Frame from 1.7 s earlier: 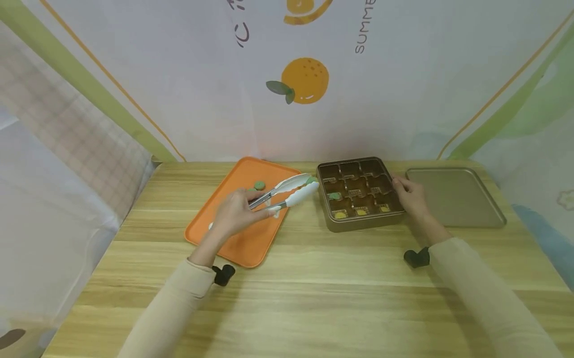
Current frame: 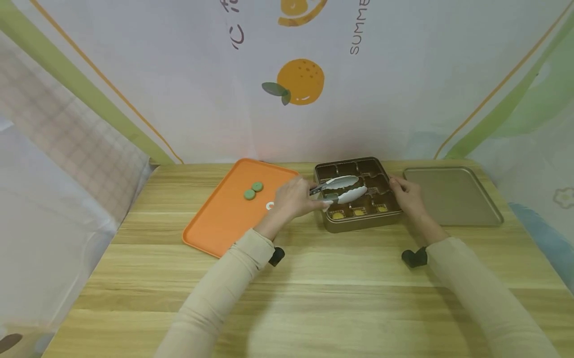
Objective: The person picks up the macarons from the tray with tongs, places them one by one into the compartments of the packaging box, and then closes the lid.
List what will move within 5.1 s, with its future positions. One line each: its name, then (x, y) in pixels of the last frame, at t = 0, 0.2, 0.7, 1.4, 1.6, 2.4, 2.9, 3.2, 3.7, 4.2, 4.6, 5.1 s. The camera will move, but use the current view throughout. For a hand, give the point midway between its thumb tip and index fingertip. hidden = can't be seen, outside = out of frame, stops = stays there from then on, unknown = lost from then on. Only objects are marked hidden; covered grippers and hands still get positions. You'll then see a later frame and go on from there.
white-tipped metal tongs: (319, 194) (318, 194) (299, 202) (236, 217) (222, 220) (207, 218) (208, 217) (209, 216) (210, 215) (211, 215) (218, 212) (268, 198)
green macaron: (249, 194) (249, 194) (249, 194) (249, 194) (249, 194) (249, 194) (249, 194) (248, 193) (249, 192) (249, 192) (257, 185) (310, 172)
left hand: (319, 197) (318, 197) (301, 203) (240, 216) (225, 219) (205, 218) (208, 217) (209, 217) (211, 216) (212, 217) (220, 211) (271, 198)

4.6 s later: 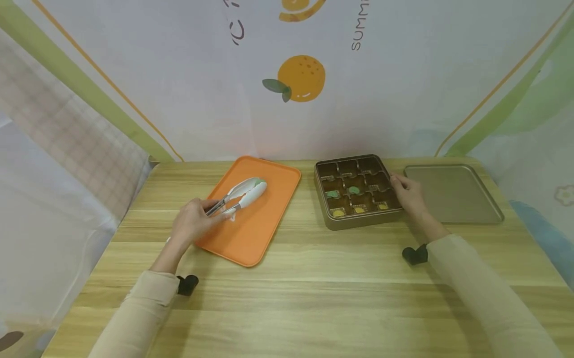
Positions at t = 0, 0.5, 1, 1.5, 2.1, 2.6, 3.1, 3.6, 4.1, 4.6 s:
white-tipped metal tongs: (219, 210) (269, 196) (315, 190) (335, 189) (337, 191) (331, 197) (291, 202) (250, 208) (226, 209) (219, 208)
green macaron: (257, 183) (311, 170) (358, 170) (377, 176) hidden hidden (376, 188) stops
left hand: (221, 209) (271, 196) (316, 190) (336, 191) (338, 195) (331, 197) (293, 202) (253, 207) (226, 210) (219, 209)

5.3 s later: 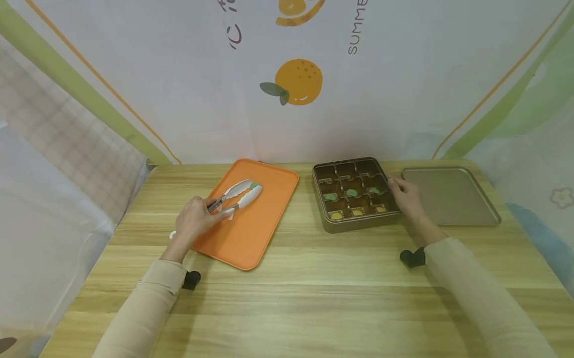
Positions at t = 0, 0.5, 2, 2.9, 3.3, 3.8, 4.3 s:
white-tipped metal tongs: (219, 208) (220, 208) (233, 203) (280, 190) (290, 186) (292, 185) (294, 190)
green macaron: (255, 186) (254, 186) (269, 177) (317, 169) (328, 169) (329, 172) hidden
left hand: (219, 209) (219, 209) (235, 203) (282, 191) (293, 187) (295, 186) (295, 191)

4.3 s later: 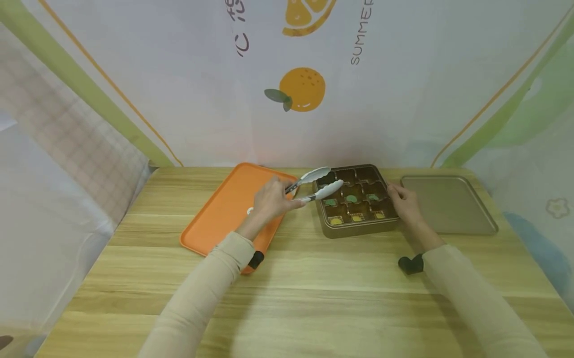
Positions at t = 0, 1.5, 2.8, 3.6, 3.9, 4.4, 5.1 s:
white-tipped metal tongs: (295, 194) (236, 215) (146, 228) (146, 231) stops
left hand: (297, 195) (241, 215) (147, 226) (144, 232) (145, 233) (137, 211) (267, 181)
right hand: (386, 184) (385, 184) (384, 184) (384, 184) (385, 184) (385, 184) (411, 185)

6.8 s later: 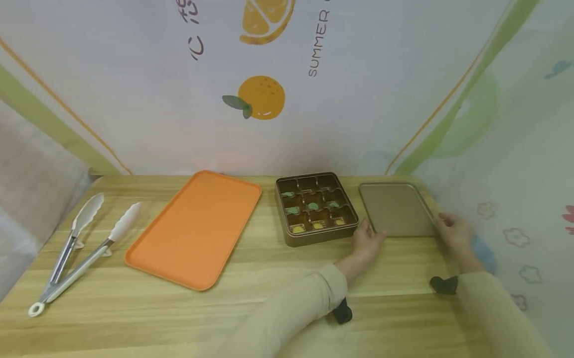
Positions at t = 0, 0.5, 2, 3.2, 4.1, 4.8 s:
square gold metal lid: (397, 209) (398, 208) (407, 208) (380, 183) (358, 208) (336, 213)
left hand: (372, 223) (372, 219) (384, 223) (338, 205) (300, 201) (285, 202)
right hand: (435, 218) (434, 220) (441, 223) (410, 196) (381, 203) (371, 205)

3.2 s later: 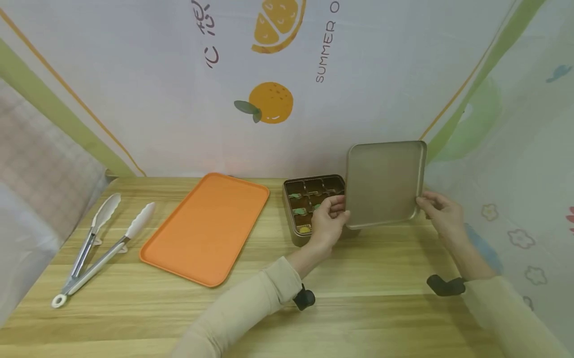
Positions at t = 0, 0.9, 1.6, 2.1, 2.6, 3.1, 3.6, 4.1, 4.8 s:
square gold metal lid: (385, 184) (364, 207) (342, 212) (334, 208) (328, 201) (325, 198) stops
left hand: (344, 205) (307, 201) (293, 202) (291, 199) (289, 193) stops
right hand: (414, 197) (386, 204) (376, 205) (363, 197) (357, 191) (352, 191) stops

